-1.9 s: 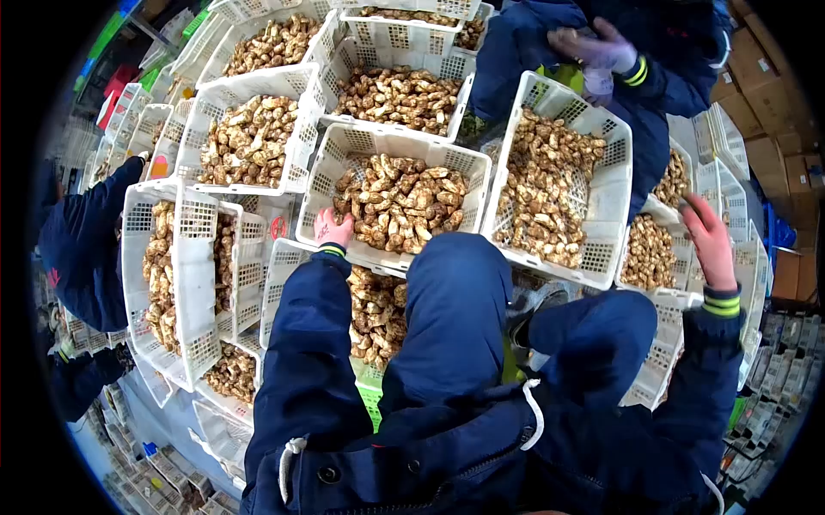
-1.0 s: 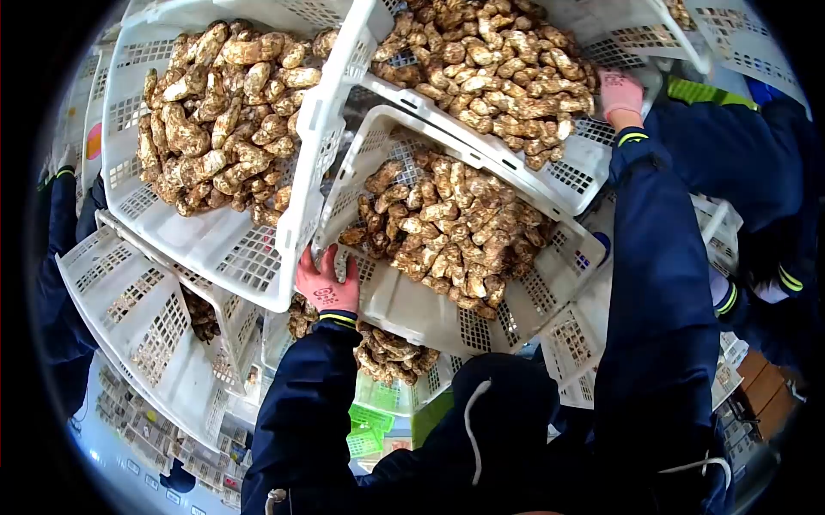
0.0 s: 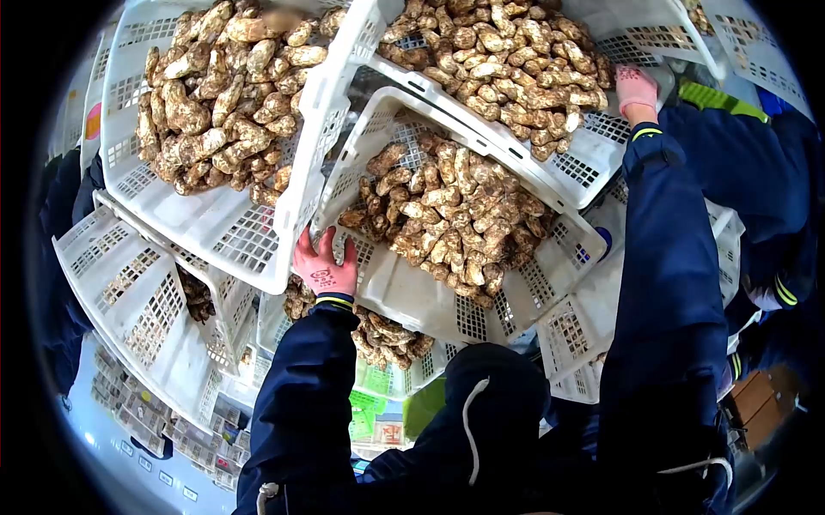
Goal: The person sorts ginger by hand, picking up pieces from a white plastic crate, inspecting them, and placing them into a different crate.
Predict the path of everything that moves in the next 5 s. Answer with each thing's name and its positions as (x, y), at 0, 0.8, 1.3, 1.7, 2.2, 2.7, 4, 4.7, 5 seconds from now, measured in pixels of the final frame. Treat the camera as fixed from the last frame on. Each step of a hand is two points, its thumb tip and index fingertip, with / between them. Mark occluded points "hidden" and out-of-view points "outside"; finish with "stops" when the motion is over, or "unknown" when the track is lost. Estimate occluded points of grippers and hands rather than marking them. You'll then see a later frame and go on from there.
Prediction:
stubby ginger piece: hidden (602, 62) (655, 167) (632, 506) outside (625, 473) (663, 406) (650, 459) (651, 455)
left hand: (347, 240)/(330, 226) (346, 239)/(329, 227) (348, 246)/(328, 233) (494, 371)/(502, 335) outside/(609, 502) (607, 443)/(610, 423) (635, 425)/(641, 407) (635, 418)/(639, 400) (635, 414)/(639, 395)
right hand: (622, 67)/(623, 69) (609, 61)/(607, 50) (688, 190)/(654, 144) (634, 503)/(656, 510) outside (627, 479)/(645, 466) (667, 415)/(680, 394) (656, 464)/(658, 458) (657, 460)/(656, 454)

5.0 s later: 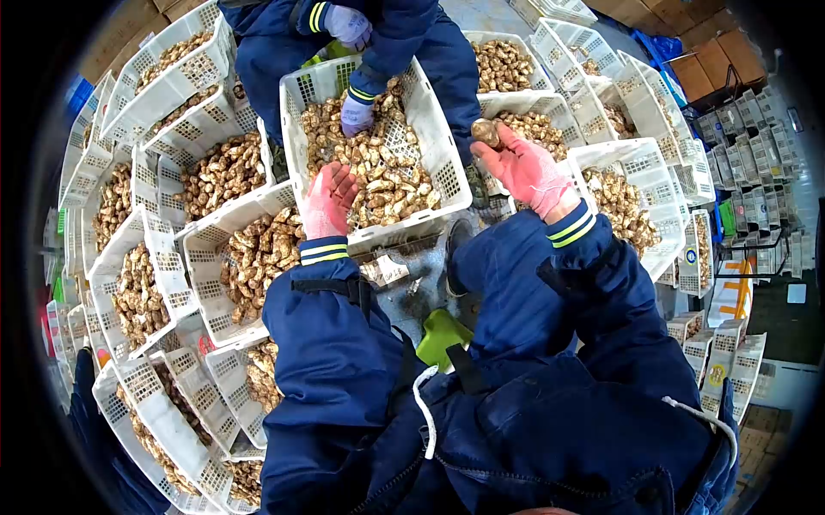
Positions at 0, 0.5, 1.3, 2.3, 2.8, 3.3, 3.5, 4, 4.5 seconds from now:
handful of ginger pieces: hidden hidden (394, 203) (401, 201) (394, 197) (380, 167) (360, 144) (327, 154) (316, 143)
left hand: (323, 163)/(334, 160) (326, 164)/(337, 161) (328, 176)/(320, 180) (395, 202)/(395, 189) (391, 193)/(388, 185) (371, 164)/(380, 153) (340, 132)/(362, 121) (297, 145)/(318, 122) (288, 142)/(305, 119)
right hand: (505, 121)/(484, 124) (499, 119)/(483, 129) (400, 179)/(407, 180) (415, 199)/(401, 188) (394, 191)/(400, 191) (369, 137)/(368, 146) (355, 117)/(350, 113) (396, 168)/(406, 168) (386, 139)/(377, 130)

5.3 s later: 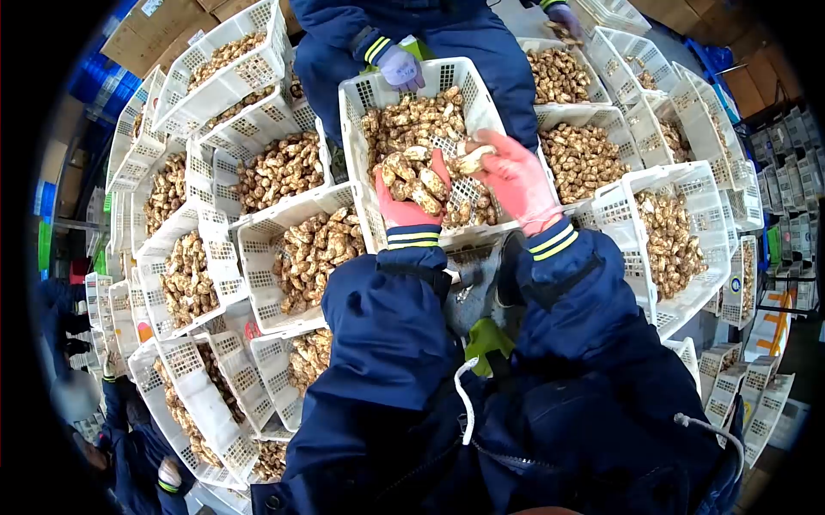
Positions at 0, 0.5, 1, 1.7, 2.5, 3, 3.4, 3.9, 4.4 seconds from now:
white-tipped ginger piece: hidden hidden (431, 173) (471, 150) (484, 155) hidden hidden hidden hidden
knobby brown ginger piece: hidden hidden hidden hidden hidden hidden (432, 170) (476, 158) (562, 80)
left hand: (381, 162)/(406, 139) (381, 165)/(409, 142) (382, 166)/(408, 142) (371, 172)/(387, 149) (379, 167)/(398, 145) stops
right hand: (488, 153)/(478, 130) (512, 149)/(518, 128) (451, 172)/(439, 155) (477, 147)/(457, 126) (489, 151)/(473, 134) (563, 84)/(555, 82) (440, 178)/(436, 147) (481, 166)/(465, 136) (546, 88)/(538, 88)

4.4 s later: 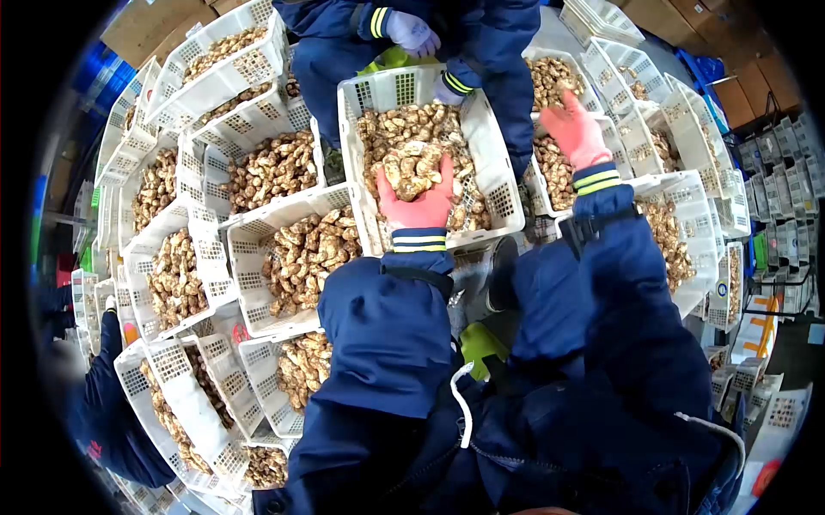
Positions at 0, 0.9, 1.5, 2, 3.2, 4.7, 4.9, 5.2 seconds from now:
handful of ginger pieces: (412, 169) (411, 172) (397, 182) (376, 182) (354, 232) (357, 259) (317, 259) (296, 242)
slender ginger piece: hidden (457, 164) (391, 105) hidden hidden hidden hidden hidden
small brown ginger piece: hidden hidden hidden hidden hidden (368, 204) (228, 91) hidden
left hand: (379, 165)/(398, 141) (379, 165)/(394, 142) (362, 178)/(378, 159) (341, 180)/(355, 156) (318, 221)/(335, 199) (325, 240)/(349, 219) (284, 243)/(304, 219) (258, 230)/(279, 205)
right hand: (549, 96)/(540, 96) (468, 165)/(459, 146) (399, 105)/(395, 101) (416, 123)/(406, 102) (340, 45)/(333, 39) (375, 196)/(358, 179) (231, 82)/(226, 71) (268, 246)/(225, 232)

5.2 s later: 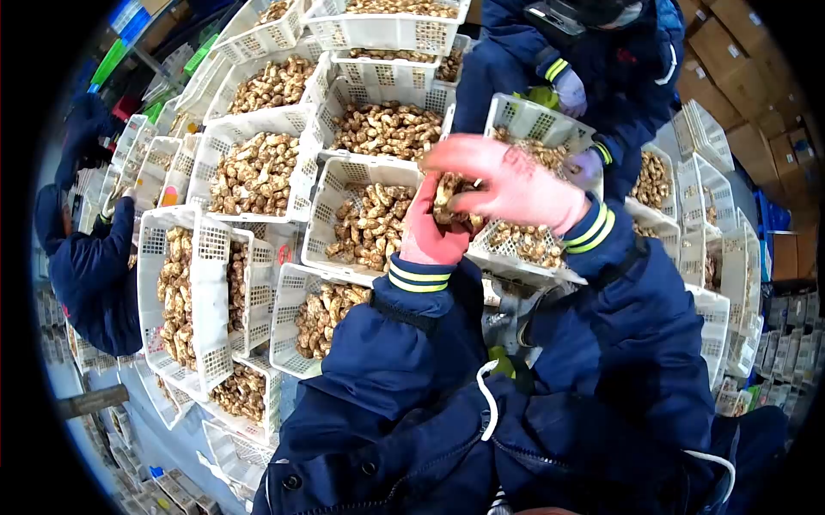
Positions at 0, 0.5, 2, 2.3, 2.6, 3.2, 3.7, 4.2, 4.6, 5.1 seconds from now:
handful of ginger pieces: (454, 202) (485, 224) (519, 237) (517, 235) (513, 236) (524, 238) (549, 247) hidden hidden hidden
small tan ginger piece: hidden hidden hidden (540, 239) (546, 235) (598, 239) hidden hidden hidden hidden
thick ginger piece: hidden hidden hidden hidden (510, 243) (522, 249) (555, 254) (584, 235) (670, 233) hidden
oblong ginger piece: hidden hidden hidden hidden (516, 226) (528, 225) (536, 229) (544, 232) (551, 236) (568, 239)
left hand: (427, 174)/(453, 166) (465, 192)/(492, 177) (499, 200)/(530, 199) (491, 207)/(518, 190) (494, 208)/(515, 192) (508, 214)/(529, 202) (531, 220)/(557, 214) (517, 216)/(543, 215) (531, 221)/(549, 216) (543, 226)/(562, 229)
right hand: (459, 193)/(431, 160) (671, 230)/(670, 195) (666, 214)/(655, 205) (545, 250)/(547, 216) (554, 248)/(549, 219) (608, 249)/(611, 224) (572, 276)/(575, 239) (593, 250)/(586, 215) (672, 236)/(671, 230) (570, 251)/(568, 221)

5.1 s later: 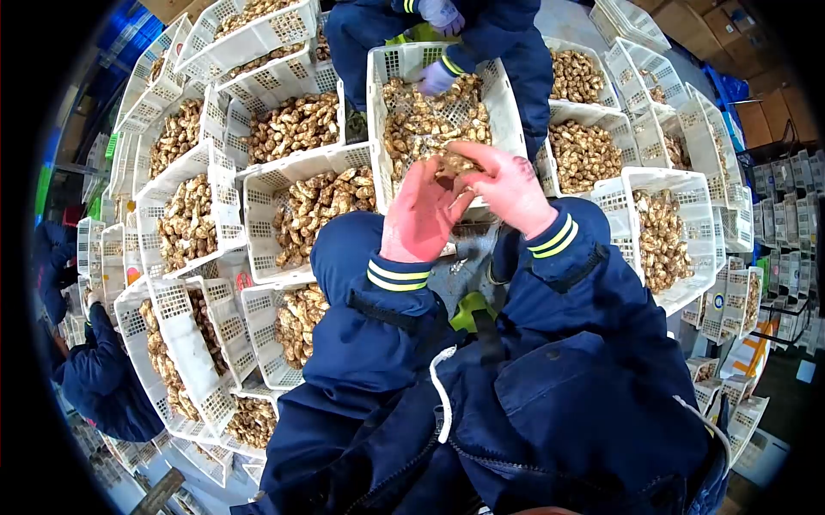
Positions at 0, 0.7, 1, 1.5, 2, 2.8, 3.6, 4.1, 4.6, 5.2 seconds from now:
oblong ginger piece: (456, 164) (619, 154) hidden hidden hidden hidden hidden hidden hidden hidden
handful of ginger pieces: hidden hidden hidden hidden (451, 185) (440, 128) (441, 137) (441, 143) (437, 145) (447, 135)
large pale ginger piece: hidden hidden hidden hidden hidden (469, 123) (503, 127) (505, 136) (588, 97) hidden
left hand: (415, 161)/(445, 155) (401, 166)/(426, 158) (389, 144)/(406, 141) (413, 153)/(407, 159) (445, 168)/(442, 161) (414, 117)/(444, 105) (406, 127)/(431, 116) (409, 130)/(432, 120) (410, 131)/(432, 119) (414, 122)/(439, 109)
right hand: (463, 176)/(450, 145) (633, 160)/(628, 128) (654, 166)/(666, 149) (477, 151)/(482, 147) (457, 186)/(439, 152) (476, 135)/(467, 103) (523, 123)/(505, 83) (518, 119)/(506, 123) (605, 89)/(590, 85) (528, 106)/(515, 95)

